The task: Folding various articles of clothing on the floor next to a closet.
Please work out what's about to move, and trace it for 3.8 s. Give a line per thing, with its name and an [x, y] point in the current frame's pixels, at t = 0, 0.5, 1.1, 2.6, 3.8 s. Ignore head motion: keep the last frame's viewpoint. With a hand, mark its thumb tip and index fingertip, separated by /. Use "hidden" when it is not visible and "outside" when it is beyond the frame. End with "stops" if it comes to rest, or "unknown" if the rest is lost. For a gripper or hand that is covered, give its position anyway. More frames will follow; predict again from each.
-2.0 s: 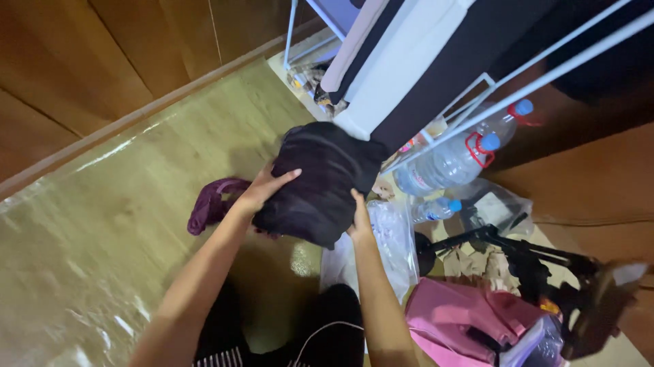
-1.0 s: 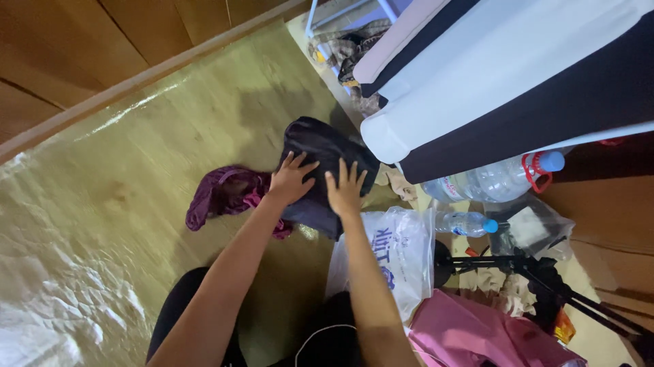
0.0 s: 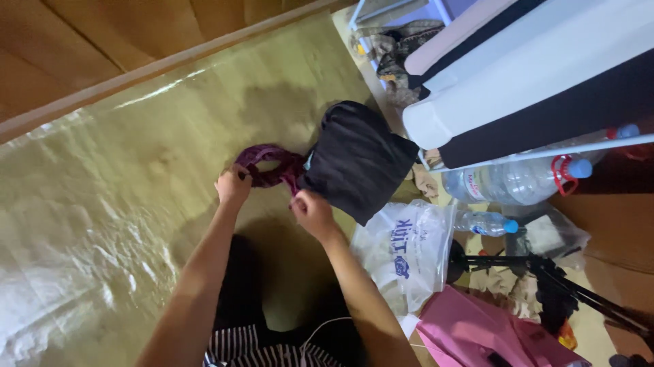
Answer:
maroon garment: [270, 167] [262, 178] [295, 213] [377, 288] [393, 236]
left hand: [249, 178]/[243, 169] [236, 170]/[232, 166] [274, 182]/[277, 177] [348, 224]/[368, 227] [333, 184]/[333, 185]
right hand: [303, 197]/[302, 197] [283, 209]/[286, 201] [312, 187]/[314, 180] [389, 231]/[403, 217] [408, 213]/[395, 206]

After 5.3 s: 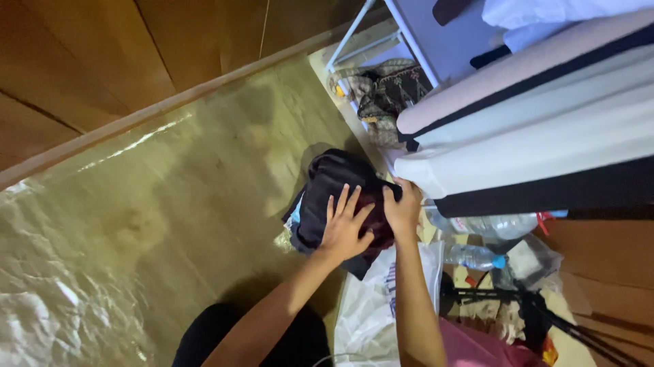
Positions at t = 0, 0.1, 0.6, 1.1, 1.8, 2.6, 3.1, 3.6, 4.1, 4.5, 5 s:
dark patterned tote bag: [394, 92] [394, 92] [394, 92] [392, 91] [308, 167] [248, 259] [245, 297] [219, 359] [176, 309] [163, 280] [211, 292]
beige woven bag: [370, 110] [370, 110] [370, 110] [364, 106] [247, 205] [204, 348] [207, 356] [219, 326] [168, 322] [167, 330] [123, 316]
left hand: [370, 233]/[372, 205] [370, 225]/[370, 201] [354, 177]/[350, 163] [330, 174]/[326, 161] [270, 181]/[274, 177] [225, 265]/[222, 251] [226, 287]/[223, 259] [225, 251]/[212, 230] [152, 260]/[146, 251] [134, 271]/[122, 265] [193, 269]/[182, 258]
right hand: [390, 188]/[401, 176] [379, 171]/[390, 162] [364, 145]/[387, 129] [387, 146]/[393, 142] [323, 212]/[318, 199] [265, 251]/[264, 243] [280, 239]/[276, 228] [273, 248]/[266, 232] [234, 279]/[236, 255] [255, 269]/[259, 281] [267, 234]/[253, 233]

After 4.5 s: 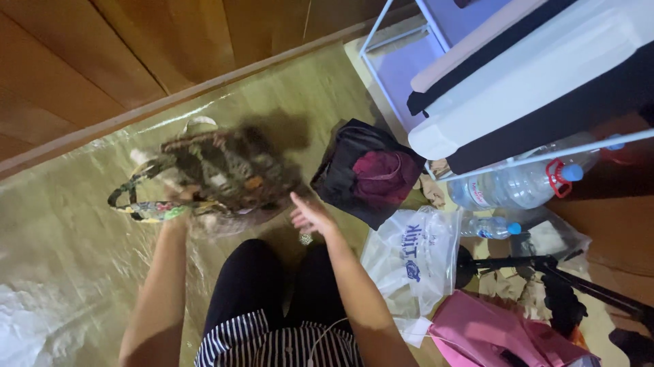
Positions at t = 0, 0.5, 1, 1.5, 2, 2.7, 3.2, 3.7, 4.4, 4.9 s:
dark patterned tote bag: [227, 168] [271, 134] [285, 124] [320, 94] [247, 132] [281, 136] [331, 71] [402, 28] [433, 30] [450, 6]
beige woven bag: [223, 216] [206, 162] [224, 154] [288, 171] [259, 225] [259, 203] [287, 133] [365, 58] [415, 33] [457, 24]
left hand: [200, 180]/[191, 175] [246, 174]/[238, 167] [258, 166]/[258, 150] [244, 166]/[242, 159] [244, 138]/[258, 130] [234, 131]/[258, 124] [300, 116]/[318, 107] [353, 40]/[370, 38] [367, 51]/[373, 59] [377, 58]/[381, 65]
right hand: [292, 195]/[294, 213] [306, 154]/[294, 159] [337, 150]/[322, 138] [365, 131]/[356, 120] [324, 161]/[312, 159] [327, 160]/[317, 150] [375, 110]/[366, 96] [447, 50]/[442, 41] [485, 39]/[482, 33] [486, 11]/[497, 16]

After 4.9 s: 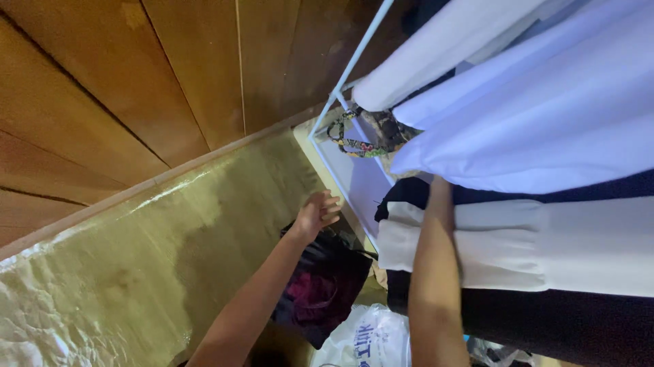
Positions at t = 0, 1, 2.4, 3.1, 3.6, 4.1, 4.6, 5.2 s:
stack of folded black clothes: [325, 275] [325, 275] [325, 275] [325, 275] [325, 275] [317, 287] stops
maroon garment: [313, 295] [313, 295] [355, 262] [366, 214] stops
left hand: [322, 193]/[328, 190] [297, 275]/[302, 260] [328, 275]/[323, 263] [308, 268]/[300, 257] [314, 283]/[308, 268] [287, 295]/[272, 271] [295, 291]/[281, 268] [285, 280]/[278, 266]
right hand: [427, 149]/[440, 145] [355, 286]/[370, 275] [376, 262]/[367, 255] [390, 261]/[392, 254] [328, 286]/[345, 270] [342, 305]/[364, 295] [360, 309]/[339, 298] [353, 296]/[334, 289]

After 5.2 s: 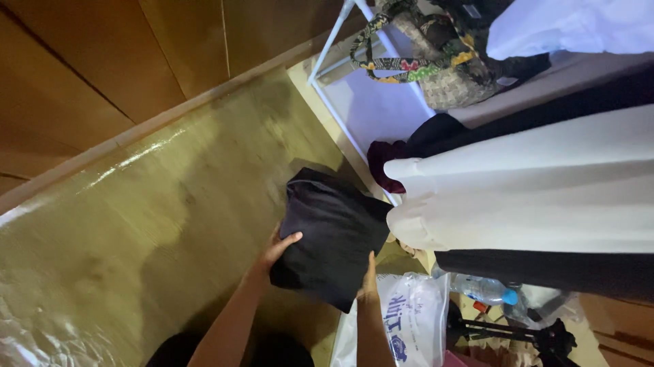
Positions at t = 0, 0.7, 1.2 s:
stack of folded black clothes: [331, 239] [367, 126] [379, 90]
left hand: [300, 231]/[289, 217] [345, 110]/[337, 99] [375, 83]/[372, 56]
right hand: [373, 249]/[350, 241] [409, 163]/[390, 152] [412, 113]/[393, 107]

